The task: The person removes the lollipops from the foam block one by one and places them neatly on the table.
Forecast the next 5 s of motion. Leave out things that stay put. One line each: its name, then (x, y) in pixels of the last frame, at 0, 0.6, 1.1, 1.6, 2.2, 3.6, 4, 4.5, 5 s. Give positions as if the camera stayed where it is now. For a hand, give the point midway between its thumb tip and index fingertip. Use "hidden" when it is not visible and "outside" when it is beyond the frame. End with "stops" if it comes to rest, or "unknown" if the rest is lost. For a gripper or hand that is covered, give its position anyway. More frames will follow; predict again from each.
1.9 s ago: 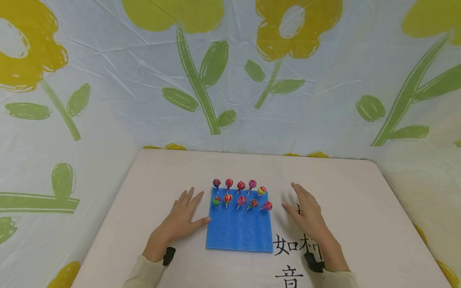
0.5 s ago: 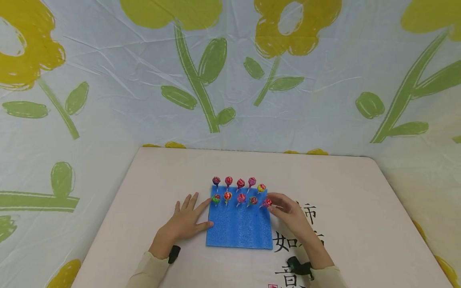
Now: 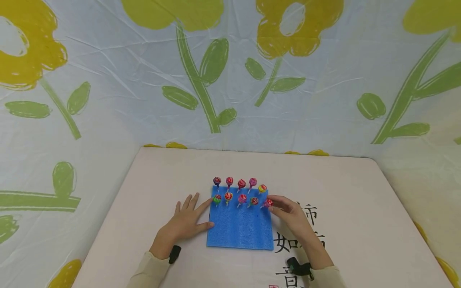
pink lollipop: (268, 203) (268, 202) (273, 198) (293, 187) (300, 180) (294, 185) stops
right hand: (276, 203) (277, 202) (282, 197) (303, 185) (309, 178) (308, 181) (308, 182) (295, 186) (278, 185)

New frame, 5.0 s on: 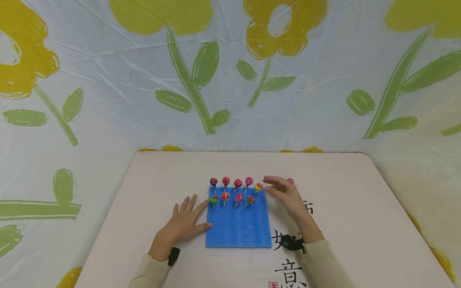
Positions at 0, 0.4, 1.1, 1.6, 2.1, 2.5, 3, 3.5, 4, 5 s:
yellow and red lollipop: (259, 187) (258, 188) (259, 187) (264, 181) (281, 177) (299, 176) (302, 181) (297, 183) stops
right hand: (273, 183) (269, 185) (268, 186) (273, 180) (290, 176) (308, 172) (310, 177) (307, 179) stops

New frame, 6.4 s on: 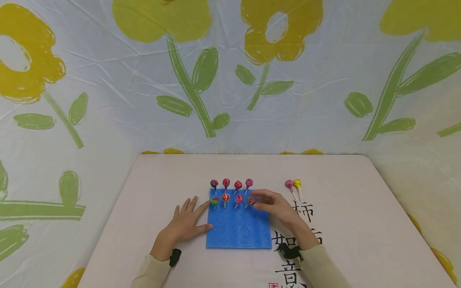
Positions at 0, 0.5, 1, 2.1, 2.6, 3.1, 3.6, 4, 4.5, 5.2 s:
green and red lollipop: (251, 201) (251, 201) (251, 202) (264, 194) (297, 180) (308, 179) (305, 183) stops
right hand: (260, 199) (258, 201) (259, 202) (274, 192) (307, 178) (317, 177) (313, 179) (312, 180) (316, 179) (304, 177)

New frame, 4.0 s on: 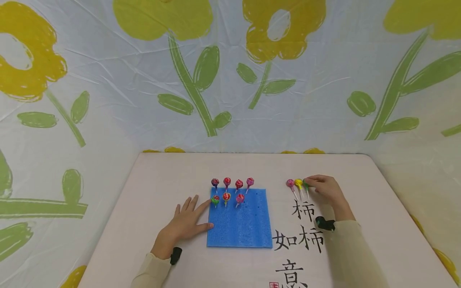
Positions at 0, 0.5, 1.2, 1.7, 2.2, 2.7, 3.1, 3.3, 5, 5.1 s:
pink lollipop: (240, 198) (240, 198) (240, 198) (240, 198) (240, 198) (240, 198) (240, 198) (240, 198) (282, 181) (286, 180)
right hand: (314, 180) (317, 179) (306, 176) (281, 181) (258, 190) (248, 196) (248, 198) (248, 198) (291, 180) (295, 179)

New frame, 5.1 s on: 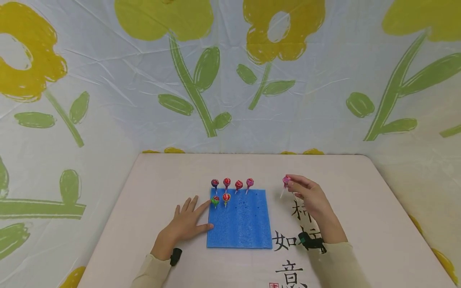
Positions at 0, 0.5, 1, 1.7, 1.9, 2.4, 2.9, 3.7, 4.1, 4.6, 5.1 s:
pink lollipop: (286, 181) (311, 175) (315, 180) (313, 183) stops
right hand: (295, 179) (319, 173) (321, 178) (320, 179) (321, 179) (321, 181) (324, 179) (290, 180) (266, 185) (245, 189) (234, 195)

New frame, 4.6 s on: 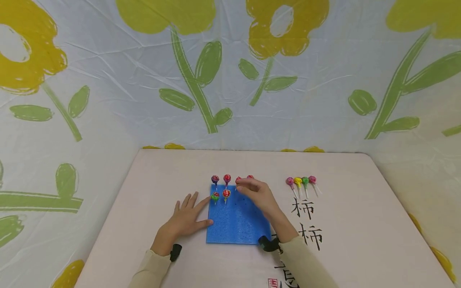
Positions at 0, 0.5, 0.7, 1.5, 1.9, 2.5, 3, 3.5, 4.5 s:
red and yellow swirl lollipop: (226, 194) (226, 194) (226, 193) (227, 193) (232, 190) (264, 183) (291, 175) (317, 169) (321, 182)
right hand: (245, 185) (234, 192) (234, 192) (235, 192) (240, 189) (273, 181) (301, 173) (327, 166) (329, 177)

